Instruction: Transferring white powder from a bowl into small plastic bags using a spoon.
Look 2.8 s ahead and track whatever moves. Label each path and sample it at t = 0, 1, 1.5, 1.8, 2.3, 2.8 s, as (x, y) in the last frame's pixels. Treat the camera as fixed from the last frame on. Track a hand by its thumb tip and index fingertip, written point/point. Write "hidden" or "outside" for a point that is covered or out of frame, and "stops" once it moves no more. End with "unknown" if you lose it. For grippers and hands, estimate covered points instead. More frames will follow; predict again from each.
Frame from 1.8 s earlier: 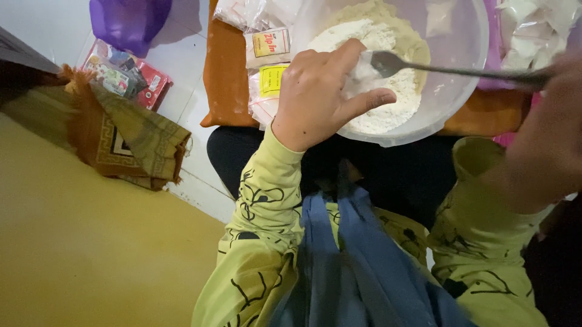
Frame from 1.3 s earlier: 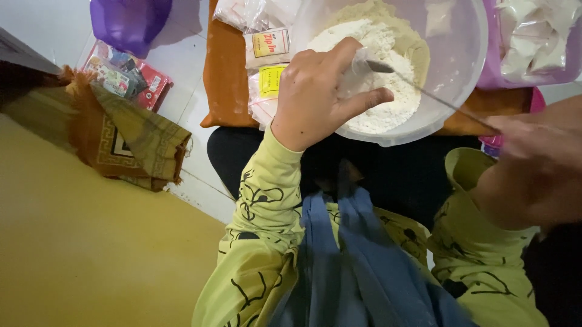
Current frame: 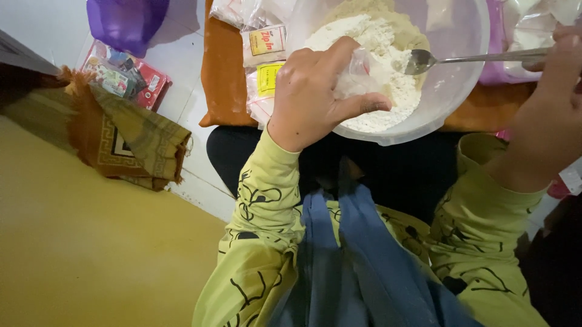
long metal spoon: (482, 57) (479, 67) (442, 100) (448, 92) (470, 61) (447, 64)
right hand: (575, 44)/(557, 35) (553, 88)/(533, 83) (509, 150)/(489, 149) unknown

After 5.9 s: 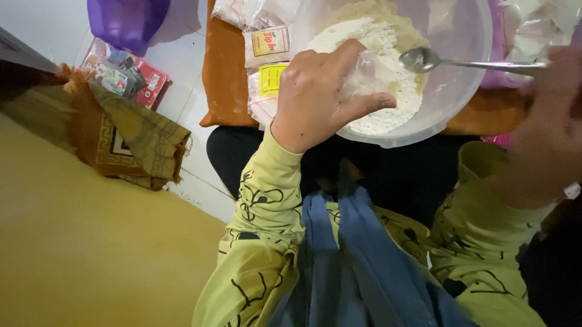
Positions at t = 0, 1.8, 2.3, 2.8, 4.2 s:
long metal spoon: (480, 64) hidden hidden (461, 91) (485, 60)

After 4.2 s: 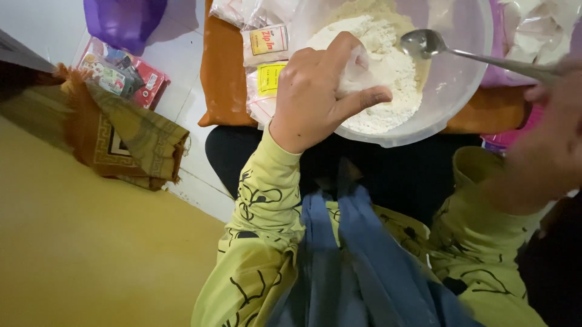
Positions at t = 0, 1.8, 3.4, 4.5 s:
long metal spoon: (482, 59) (465, 76) (476, 65) (448, 71)
left hand: (394, 94)/(355, 61) (395, 99)/(359, 48) (392, 91)/(356, 55) (395, 101)/(358, 55)
right hand: (579, 75)/(565, 68) (572, 96)/(577, 80) (580, 92)/(575, 76) (477, 56)/(470, 53)

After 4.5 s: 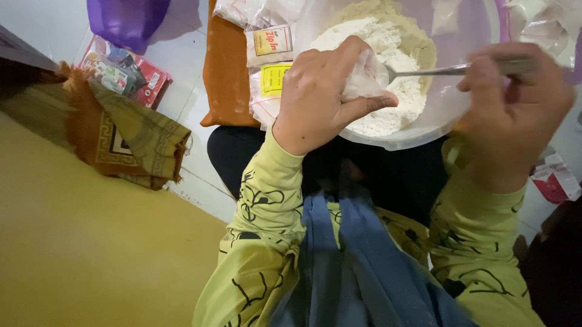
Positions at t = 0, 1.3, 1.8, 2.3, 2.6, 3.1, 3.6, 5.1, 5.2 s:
long metal spoon: (453, 71) (455, 84) (436, 111) (487, 66) (447, 63) (473, 60) (492, 50) (452, 112) (451, 114)
left hand: (400, 101)/(363, 54) (398, 99)/(364, 47) (395, 93)/(361, 48) (391, 88)/(360, 51) (392, 96)/(357, 60) (395, 97)/(358, 60) (393, 97)/(356, 63) (389, 90)/(357, 56) (390, 90)/(360, 48)
right hand: (483, 56)/(476, 53) (577, 84)/(537, 91) (478, 134)/(479, 151) (562, 90)/(535, 97) (478, 50)/(471, 52) (528, 45)/(518, 40) outside/(562, 41) (498, 154)/(496, 158) (522, 173)/(506, 156)

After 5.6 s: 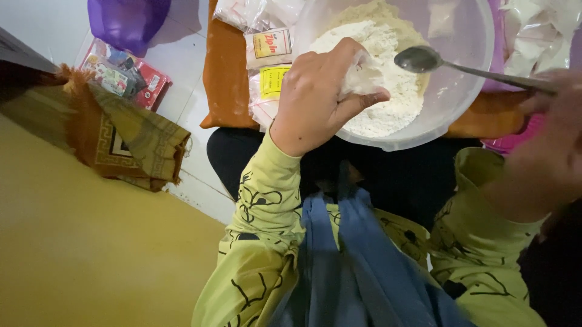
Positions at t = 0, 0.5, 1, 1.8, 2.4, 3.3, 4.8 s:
long metal spoon: (480, 74) (484, 75) (483, 75) (481, 76) (482, 75) (451, 62) (465, 76)
small clear plastic bag: (360, 75) (344, 67) (320, 49) (338, 51) (346, 71) (359, 69) (369, 74)
left hand: (389, 92)/(359, 62) (375, 88)/(350, 43) (354, 53)/(333, 23) (362, 59)/(359, 27) (387, 108)/(355, 49) (396, 102)/(363, 55) (400, 97)/(361, 64)
right hand: (580, 91)/(561, 78) (558, 78)/(541, 69) (559, 80)/(542, 71) (552, 79)/(538, 71) (555, 79)/(541, 68) (481, 43)/(479, 48) outside/(513, 96)

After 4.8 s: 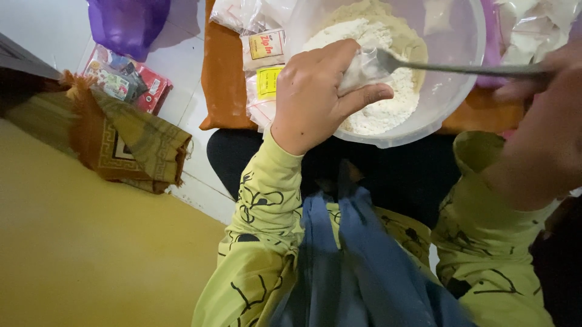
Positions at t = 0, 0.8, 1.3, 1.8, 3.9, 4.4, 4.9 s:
long metal spoon: (459, 69) (458, 65) (457, 63) (472, 65) (459, 73) (453, 104) (485, 49)
small clear plastic bag: (362, 70) (361, 67) (354, 58) (359, 64) (364, 69) (362, 67) (361, 63)
left hand: (394, 92)/(353, 59) (387, 83)/(353, 58) (370, 73)/(354, 44) (385, 83)/(354, 46) (388, 88)/(358, 48) (387, 86)/(358, 52) (380, 81)/(358, 45)

